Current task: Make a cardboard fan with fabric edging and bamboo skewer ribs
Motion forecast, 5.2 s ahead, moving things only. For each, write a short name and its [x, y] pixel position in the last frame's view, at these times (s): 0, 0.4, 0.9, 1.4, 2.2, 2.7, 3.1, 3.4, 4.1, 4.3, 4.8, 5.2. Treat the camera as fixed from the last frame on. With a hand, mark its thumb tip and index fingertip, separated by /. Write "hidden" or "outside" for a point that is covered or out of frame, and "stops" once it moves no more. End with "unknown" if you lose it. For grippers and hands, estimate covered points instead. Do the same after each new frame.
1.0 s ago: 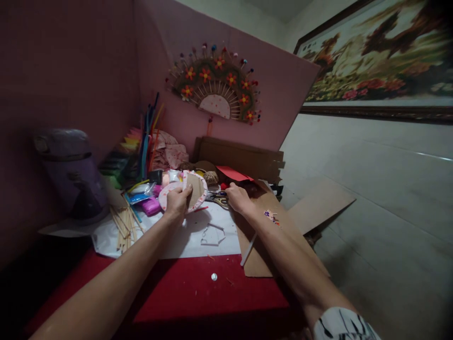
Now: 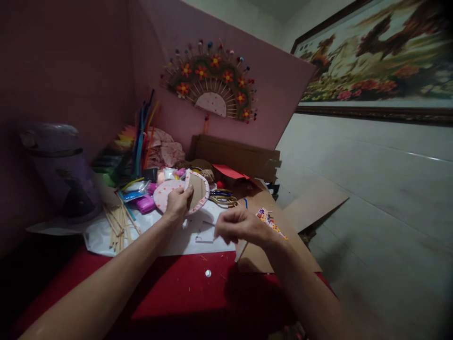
cardboard semicircle with pink dotted fabric edging: [197, 190] [205, 196] [209, 200] [212, 201] [210, 202] [216, 201] [210, 199] [211, 196] [213, 203] [210, 209] [209, 210] [208, 212]
left hand: [197, 184]/[194, 191] [205, 189]/[201, 195] [211, 196]/[209, 195] [212, 196]/[211, 196] [212, 197]/[209, 197] [200, 189]/[201, 200] [206, 192]/[211, 198] [208, 199]/[203, 200] [204, 190]/[204, 189] [204, 191]/[198, 188] [190, 183]/[188, 186] [192, 185]/[192, 189]
right hand: [215, 226]/[217, 238] [224, 192]/[218, 204] [221, 197]/[220, 209] [234, 194]/[219, 209] [229, 197]/[228, 203] [226, 198]/[227, 204] [226, 205]/[223, 201] [235, 194]/[230, 196] [219, 204]/[222, 210] [216, 207]/[219, 213] stops

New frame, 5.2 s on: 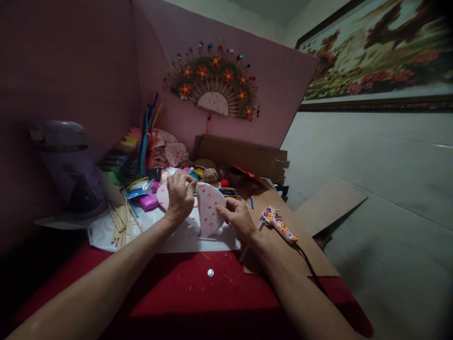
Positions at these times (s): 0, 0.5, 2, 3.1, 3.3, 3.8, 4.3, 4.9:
cardboard semicircle with pink dotted fabric edging: [210, 208] [209, 209] [217, 194] [252, 175] [240, 182] [238, 184] [237, 185] [234, 186]
left hand: [193, 181]/[193, 185] [199, 183]/[201, 185] [193, 172]/[196, 186] [185, 180]/[187, 186] [207, 189]/[203, 198] [203, 191]/[202, 198] [198, 203]/[199, 207] [213, 196]/[209, 212]
right hand: [216, 205]/[222, 213] [216, 206]/[221, 213] [227, 200]/[223, 197] [254, 184]/[253, 187] [248, 185]/[248, 191] [245, 186]/[247, 195] [244, 186]/[245, 195] [240, 188]/[242, 196]

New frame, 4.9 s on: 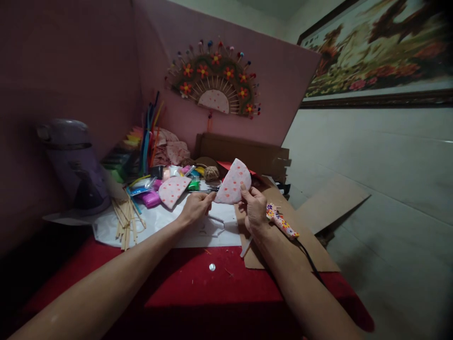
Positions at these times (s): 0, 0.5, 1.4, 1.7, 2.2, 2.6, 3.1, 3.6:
cardboard semicircle with pink dotted fabric edging: [234, 182] [236, 181] [211, 215] [213, 222] [213, 219] [215, 205] [220, 200] [219, 206]
left hand: [214, 193]/[210, 209] [217, 200]/[214, 199] [218, 207]/[223, 201] [220, 215]/[222, 215] [219, 209]/[222, 207] [207, 187]/[209, 186] [206, 186]/[205, 193] [223, 204]/[225, 207]
right hand: [241, 185]/[243, 193] [244, 183]/[244, 191] [231, 190]/[222, 194] [227, 192]/[225, 202] [231, 189]/[224, 201] [228, 191]/[231, 205] [234, 187]/[236, 201] [231, 189]/[235, 204]

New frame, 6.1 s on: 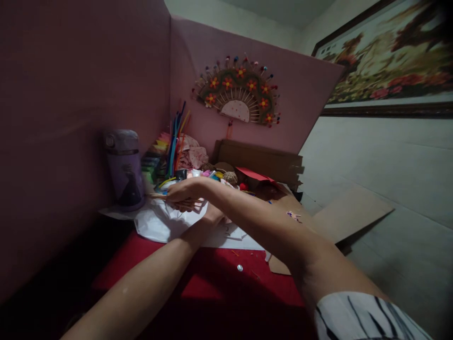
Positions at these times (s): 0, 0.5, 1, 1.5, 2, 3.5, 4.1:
cardboard semicircle with pink dotted fabric edging: hidden [221, 195] [215, 187] [214, 188] [214, 186] [216, 192] [224, 191]
bundle of bamboo skewers: hidden [260, 183] [252, 220] [249, 227] [244, 226] [256, 216] [256, 216]

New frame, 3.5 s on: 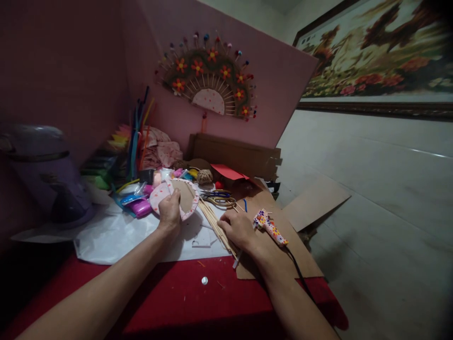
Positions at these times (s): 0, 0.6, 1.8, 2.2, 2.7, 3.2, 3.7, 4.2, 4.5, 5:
cardboard semicircle with pink dotted fabric edging: [184, 197] [191, 197] [197, 200] [197, 202] [184, 193] [185, 192] stops
floral hot glue gun: [269, 226] [269, 226] [272, 218] [274, 205] [229, 204] [230, 214] [223, 223] stops
left hand: [179, 189]/[183, 194] [188, 190]/[192, 195] [198, 197]/[200, 193] [194, 193]/[199, 196] [179, 187]/[182, 191] [187, 189]/[185, 192] [191, 191]/[187, 195] stops
right hand: [221, 219]/[221, 223] [232, 204]/[230, 208] [274, 226]/[271, 213] [269, 220]/[263, 213] [230, 213]/[221, 216] [225, 224]/[220, 232] [216, 234]/[220, 250] [216, 233]/[219, 251] [216, 234]/[221, 252] [216, 233]/[218, 249]

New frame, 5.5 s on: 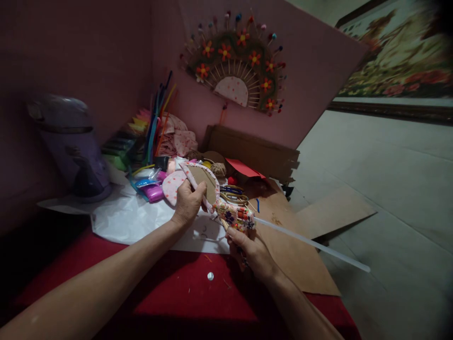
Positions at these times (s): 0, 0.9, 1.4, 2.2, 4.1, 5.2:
floral hot glue gun: [237, 218] [239, 218] [239, 218] [236, 220] [290, 211] [283, 230]
right hand: [229, 227]/[230, 247] [231, 225]/[231, 245] [230, 227]/[230, 244] [228, 230]/[236, 256] [284, 220]/[283, 220] [239, 220]/[232, 222]

